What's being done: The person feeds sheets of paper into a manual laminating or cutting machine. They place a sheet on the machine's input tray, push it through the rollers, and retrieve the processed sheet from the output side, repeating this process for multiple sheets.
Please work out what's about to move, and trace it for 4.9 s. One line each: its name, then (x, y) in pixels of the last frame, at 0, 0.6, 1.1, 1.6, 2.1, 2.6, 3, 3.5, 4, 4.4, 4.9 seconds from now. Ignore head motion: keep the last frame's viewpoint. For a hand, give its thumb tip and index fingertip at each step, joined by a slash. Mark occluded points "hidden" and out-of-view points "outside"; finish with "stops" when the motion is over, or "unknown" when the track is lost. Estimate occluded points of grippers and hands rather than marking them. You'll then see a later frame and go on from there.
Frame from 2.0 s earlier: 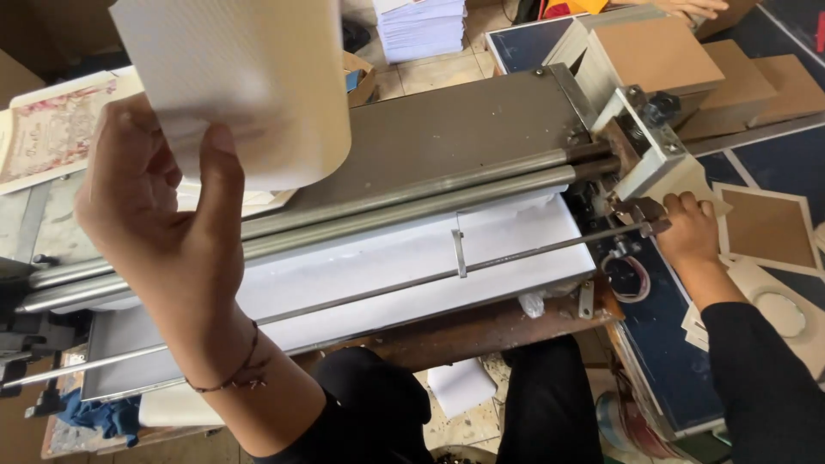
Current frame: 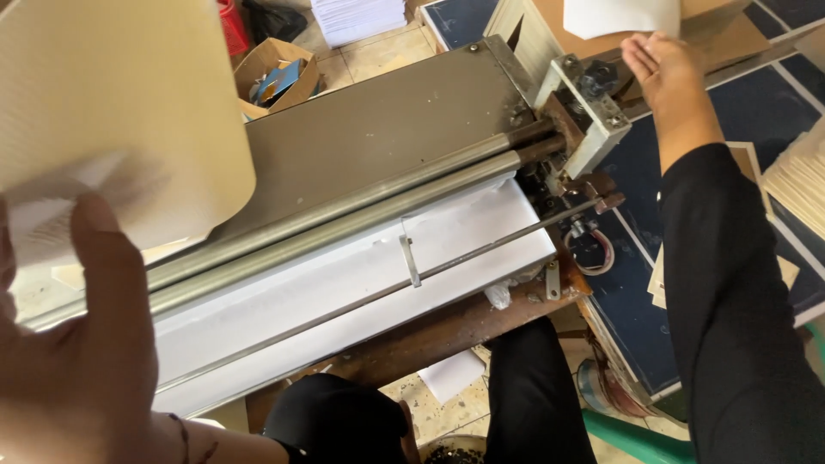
cream sheet with white back and cut corners: (122, 110) (560, 213) (532, 341) (519, 239) (613, 249) (634, 281) (629, 289) (621, 299) (610, 272) (608, 269) (602, 272)
cream sheet with white back and cut corners: (621, 15) (649, 61) stops
left hand: (90, 210)/outside (424, 309)/(455, 292) (440, 354)/(452, 327) (394, 238)/(398, 207) (476, 254)/(481, 233) (472, 286)/(481, 269) (479, 286)/(498, 277) (466, 280)/(478, 281) (294, 187)/(311, 191) (144, 211)/(172, 217) (191, 210)/(216, 219)
right hand: (658, 32)/(659, 28) (637, 258)/(632, 224) (576, 330)/(570, 275) (607, 342)/(618, 305) (643, 327)/(673, 319) (669, 330)/(693, 345) (663, 334)/(684, 348) (670, 349)/(692, 370) (670, 356)/(694, 377) (668, 355)/(692, 382) (663, 357)/(688, 381)

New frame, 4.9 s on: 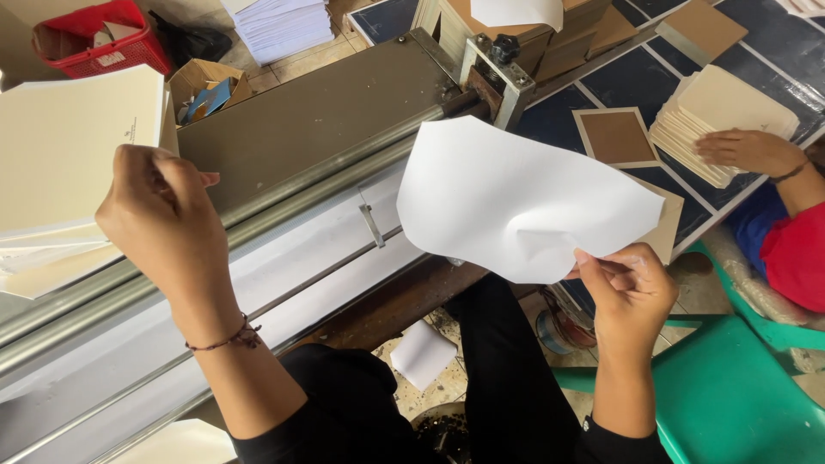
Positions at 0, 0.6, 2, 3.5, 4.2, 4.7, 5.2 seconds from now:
cream sheet with white back and cut corners: (523, 198) (522, 207) (496, 259) (552, 214) (556, 124) (533, 70) (513, 25)
cream sheet with white back and cut corners: (71, 148) (71, 148) (127, 122) (318, 145) (321, 142) (329, 130) (328, 131)
left hand: (154, 176)/(180, 183) (113, 143)/(157, 193) (164, 147)/(148, 122) (356, 195)/(367, 152) (356, 196)/(358, 152) (358, 203)/(362, 148) (387, 197)/(360, 144)
right hand: (578, 255)/(598, 268) (574, 259)/(589, 266) (567, 279)/(584, 288) (610, 263)/(635, 270) (637, 187)/(639, 169) outside (547, 83)/(547, 64)

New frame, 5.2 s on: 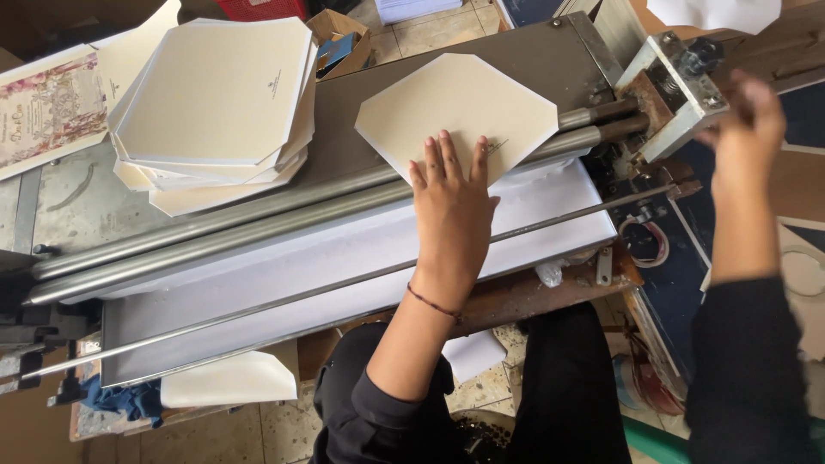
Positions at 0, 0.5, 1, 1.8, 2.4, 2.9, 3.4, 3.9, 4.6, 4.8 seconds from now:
cream sheet with white back and cut corners: (456, 122) (473, 139) (479, 144) (475, 156) (390, 138) (380, 162) (384, 137) (400, 164) (424, 304) (436, 319)
left hand: (493, 201)/(481, 139) (504, 214)/(498, 143) (497, 228)/(493, 147) (516, 221)/(491, 144) (459, 148)/(418, 133) (461, 153)/(415, 164) (453, 145)/(408, 136) (454, 146)/(410, 139) (312, 158)/(287, 127) (290, 146)/(301, 141)
right hand: (725, 105)/(734, 81) (581, 321)/(573, 341) (545, 317)/(544, 338) (542, 318)/(540, 339) (541, 320)/(535, 336) (542, 320)/(535, 336) (543, 320)/(535, 337) (564, 326)/(544, 339) (532, 274)/(534, 288) (551, 294)/(553, 308)

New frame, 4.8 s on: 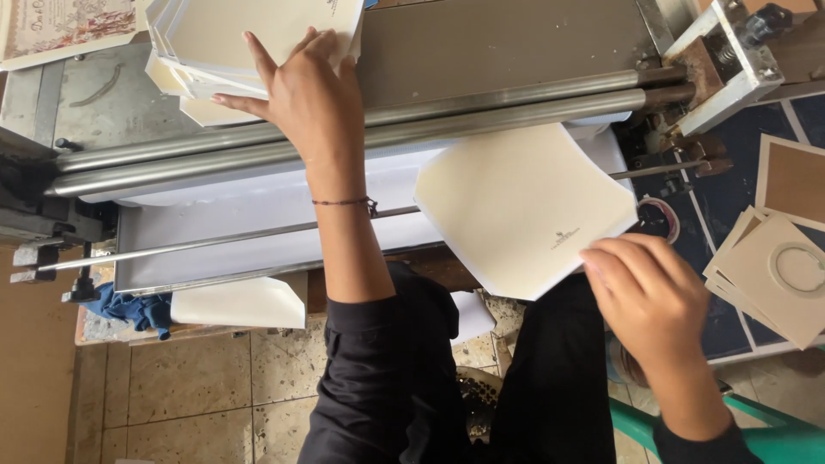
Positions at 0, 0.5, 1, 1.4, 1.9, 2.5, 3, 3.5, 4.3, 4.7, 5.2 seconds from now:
cream sheet with white back and cut corners: (525, 206) (677, 88) outside (801, 31) stops
cream sheet with white back and cut corners: (258, 19) (281, 16) (280, 16) (311, 14) (461, 21) (490, 58) (511, 142) (537, 209) (613, 256) (605, 240) (616, 237)
cream sheet with white back and cut corners: hidden hidden hidden hidden (255, 17) (255, 17) (255, 17) (255, 17) outside outside outside
left hand: (340, 62)/(352, 57) (328, 47)/(322, 10) (336, 40)/(344, 15) (367, 33)/(383, 1) (480, 75)/(471, 69) (523, 83)/(476, 103) (419, 28)/(411, 2) (349, 67)/(313, 18) (293, 41)/(312, 21) (311, 44)/(313, 23) (339, 54)/(335, 25)

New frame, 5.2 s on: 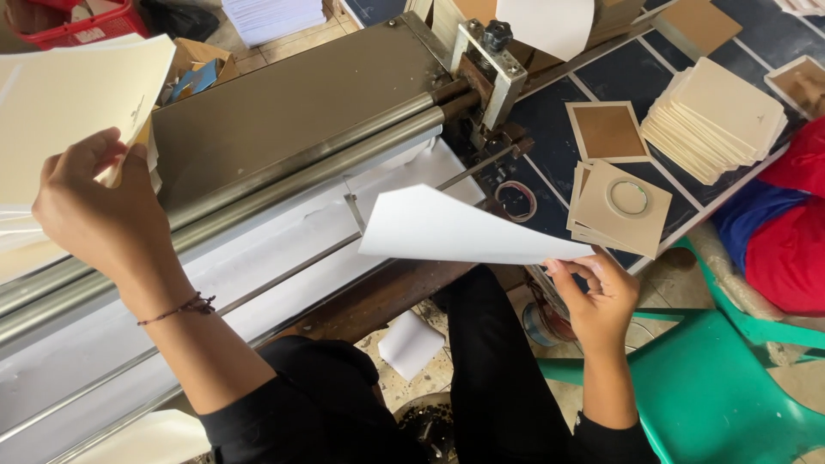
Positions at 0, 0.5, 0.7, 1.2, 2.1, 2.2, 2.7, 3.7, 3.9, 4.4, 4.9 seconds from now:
cream sheet with white back and cut corners: (464, 229) (464, 242) (464, 251) (461, 242) (457, 233) (456, 231) (459, 228) (468, 221) (467, 223) (466, 226) (473, 221)
cream sheet with white back and cut corners: (80, 116) (73, 108) (71, 104) (67, 102) (76, 119) (76, 121) (70, 111) (268, 93) (254, 95) (246, 101) (249, 103)
left hand: (134, 158)/(114, 134) (123, 156)/(120, 130) (119, 148)/(111, 121) (116, 148)/(111, 122) (141, 154)/(127, 138) (142, 156)/(130, 139) (128, 150)/(123, 125) (289, 123)/(290, 112) (283, 126)/(282, 115) (285, 134)/(281, 130) (288, 130)/(282, 141)

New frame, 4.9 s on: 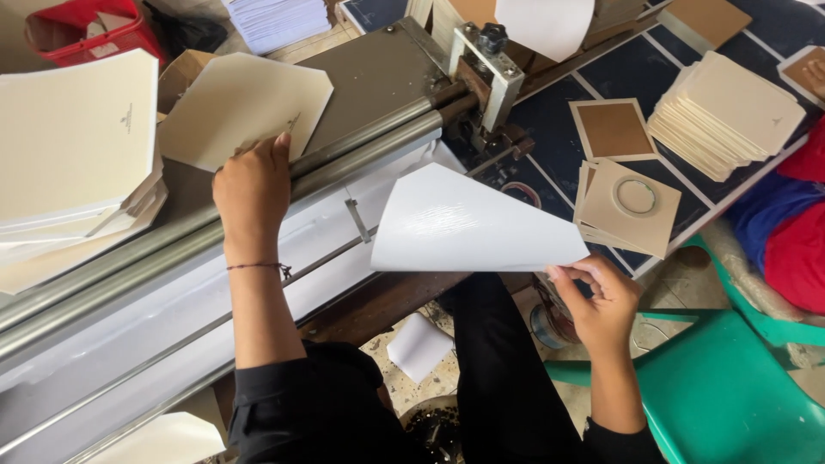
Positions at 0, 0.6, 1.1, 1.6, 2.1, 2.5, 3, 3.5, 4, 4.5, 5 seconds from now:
cream sheet with white back and cut corners: (469, 226) (496, 185) (532, 184) (526, 193) (521, 194) (523, 202) (526, 206) (534, 211) (564, 224) (604, 156) outside
cream sheet with white back and cut corners: (245, 113) (256, 114) (260, 114) (261, 113) (263, 114) (265, 115) (261, 117) (264, 115) stops
left hand: (284, 139)/(280, 149) (286, 138)/(282, 165) (293, 138)/(286, 173) (294, 137)/(288, 176) (299, 137)/(291, 176) (302, 139)/(292, 175) (308, 142)/(294, 171) (312, 139)/(295, 170) (319, 137)/(298, 168) (325, 140)/(295, 164) (335, 142)/(298, 161)
right hand: (552, 268)/(562, 266) (563, 248)/(569, 245) (593, 252)/(606, 251) (589, 255)/(602, 255) (587, 257)/(601, 258) (591, 260)/(604, 258) (595, 266)/(608, 265) (599, 271)/(614, 270) (628, 284)/(642, 285) (685, 215)/(682, 213) outside

